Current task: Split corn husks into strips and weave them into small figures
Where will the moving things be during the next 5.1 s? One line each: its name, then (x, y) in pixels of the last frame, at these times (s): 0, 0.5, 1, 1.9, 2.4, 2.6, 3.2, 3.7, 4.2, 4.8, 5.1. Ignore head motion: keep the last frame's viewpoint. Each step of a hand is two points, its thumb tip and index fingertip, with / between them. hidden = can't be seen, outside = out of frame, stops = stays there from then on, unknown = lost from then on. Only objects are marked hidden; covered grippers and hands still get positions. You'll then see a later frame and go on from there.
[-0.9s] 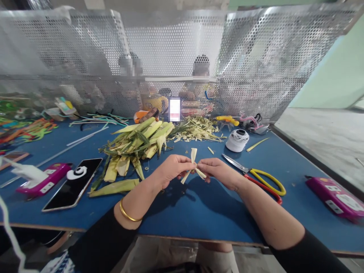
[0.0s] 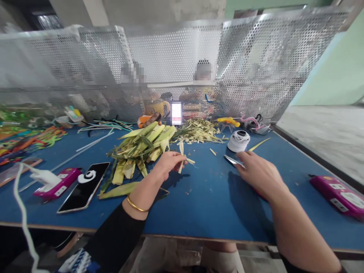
red and yellow handled scissors: (242, 168) (255, 177) (219, 188) (205, 191) (204, 187) (206, 186) (207, 185) (217, 159) (218, 170) (217, 170) (218, 165)
left hand: (187, 158)/(185, 160) (187, 159)/(184, 160) (186, 157)/(183, 160) (186, 152)/(180, 157) (187, 154)/(185, 155) (187, 154)/(185, 155) (188, 153)/(186, 154) (192, 156)/(191, 157) (193, 156)/(191, 159) (193, 157)/(192, 159) (190, 154)/(191, 155)
right hand: (237, 164)/(236, 161) (265, 186)/(256, 169) (224, 189)/(212, 187) (202, 177)/(192, 186) (198, 175)/(195, 184) (194, 178)/(198, 187) (195, 178)/(197, 183) (207, 163)/(205, 159) (207, 177)/(203, 168) (206, 176)/(205, 174) (207, 170)/(206, 164)

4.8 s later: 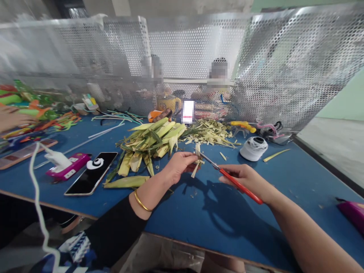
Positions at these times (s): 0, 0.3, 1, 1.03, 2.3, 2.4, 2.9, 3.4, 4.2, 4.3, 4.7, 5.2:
small woven corn husk figure: (198, 159) (198, 158) (189, 151) (189, 151) (189, 151) (189, 151) (190, 151) (192, 152) (202, 159) (204, 158) (210, 165) (210, 161)
left hand: (202, 158)/(201, 160) (199, 154)/(201, 156) (189, 146)/(184, 145) (189, 146)/(184, 144) (191, 147)/(188, 145) (191, 147)/(188, 145) (191, 146)/(187, 145) (193, 147)/(190, 145) (208, 157)/(202, 160) (209, 158)/(204, 160) (215, 168)/(209, 171) (212, 163)/(207, 168)
right hand: (216, 181)/(214, 178) (217, 175)/(215, 168) (220, 176)/(219, 163) (219, 177)/(219, 163) (218, 176)/(217, 163) (218, 176)/(217, 164) (218, 177)/(217, 164) (220, 174)/(219, 164) (204, 157)/(204, 158) (204, 158)/(205, 158) (210, 164)/(211, 167) (215, 156)/(212, 160)

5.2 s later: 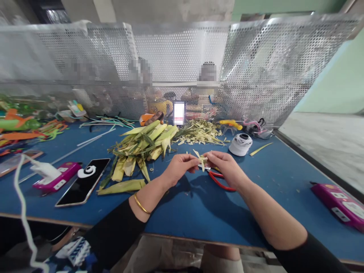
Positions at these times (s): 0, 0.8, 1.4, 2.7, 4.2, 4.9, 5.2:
small woven corn husk figure: (201, 159) (201, 160) (201, 162) (201, 165) (195, 163) (194, 160) (194, 160)
left hand: (203, 161)/(199, 166) (204, 162)/(201, 164) (205, 164)/(201, 165) (205, 166)/(201, 167) (198, 155)/(194, 164) (200, 163)/(196, 163) (201, 164)/(196, 164)
right hand: (205, 154)/(203, 159) (203, 160)/(204, 161) (203, 157)/(203, 162) (203, 160)/(202, 162) (196, 171)/(199, 174) (198, 167)/(202, 172) (199, 169)/(201, 172)

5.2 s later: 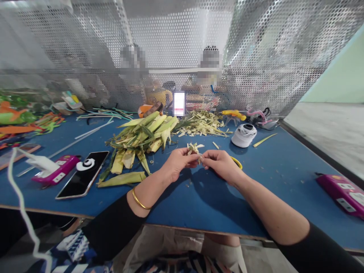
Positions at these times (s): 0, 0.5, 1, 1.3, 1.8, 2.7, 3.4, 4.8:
small woven corn husk figure: (195, 152) (195, 153) (194, 153) (195, 152) (197, 154) (202, 156) (204, 157) (189, 149)
left hand: (202, 156)/(197, 156) (205, 159)/(199, 158) (204, 155)/(198, 159) (204, 155)/(195, 159) (208, 160)/(201, 163) (209, 161)/(202, 167) (206, 164)/(204, 168) (193, 149)/(194, 153)
right hand: (200, 161)/(202, 164) (200, 161)/(203, 164) (200, 160)/(203, 165) (202, 158)/(203, 163) (199, 155)/(198, 158) (200, 158)/(203, 159) (203, 155)/(205, 156) (208, 164)/(210, 160)

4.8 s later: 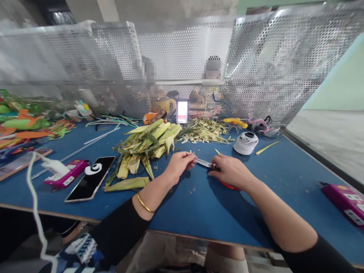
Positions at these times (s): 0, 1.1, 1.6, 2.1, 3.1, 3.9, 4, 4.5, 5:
layered green corn husk bundle: (169, 135) (168, 134) (178, 134) (197, 147) (202, 152) (201, 153) (200, 154) (202, 150) (199, 150)
left hand: (196, 155)/(197, 159) (163, 137)/(164, 138) (167, 133)/(168, 135) (170, 128)/(171, 130) (209, 161)/(205, 157) (204, 162)/(204, 156) stops
right hand: (211, 171)/(213, 167) (219, 162)/(221, 163) (219, 156)/(218, 153) (210, 160)/(213, 159) (199, 170)/(202, 164) (205, 157)/(205, 157) (201, 163)/(209, 150) (206, 161)/(204, 157) (201, 166)/(210, 155)

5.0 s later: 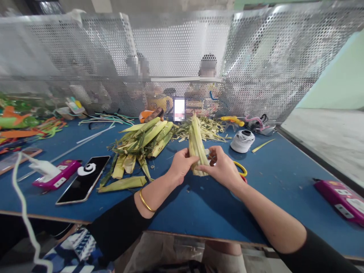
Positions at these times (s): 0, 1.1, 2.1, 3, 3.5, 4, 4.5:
layered green corn husk bundle: (197, 149) (171, 133) (139, 137) stops
wide pale corn husk leaf: hidden (212, 143) (207, 145) (206, 151) (212, 147) (218, 146) (165, 135)
tapered pale corn husk leaf: hidden hidden hidden hidden (190, 148) (179, 134) (183, 136)
left hand: (200, 159)/(199, 154) (172, 136)/(172, 133) (206, 158)/(204, 153) (198, 162)/(204, 159) (191, 156)/(193, 156) (182, 144)/(186, 141) (185, 145)/(187, 141)
right hand: (199, 164)/(208, 153) (217, 152)/(215, 148) (207, 160)/(208, 158) (210, 158)/(211, 157) (214, 155)/(211, 151) (218, 152)/(216, 148) (191, 136)/(192, 138)

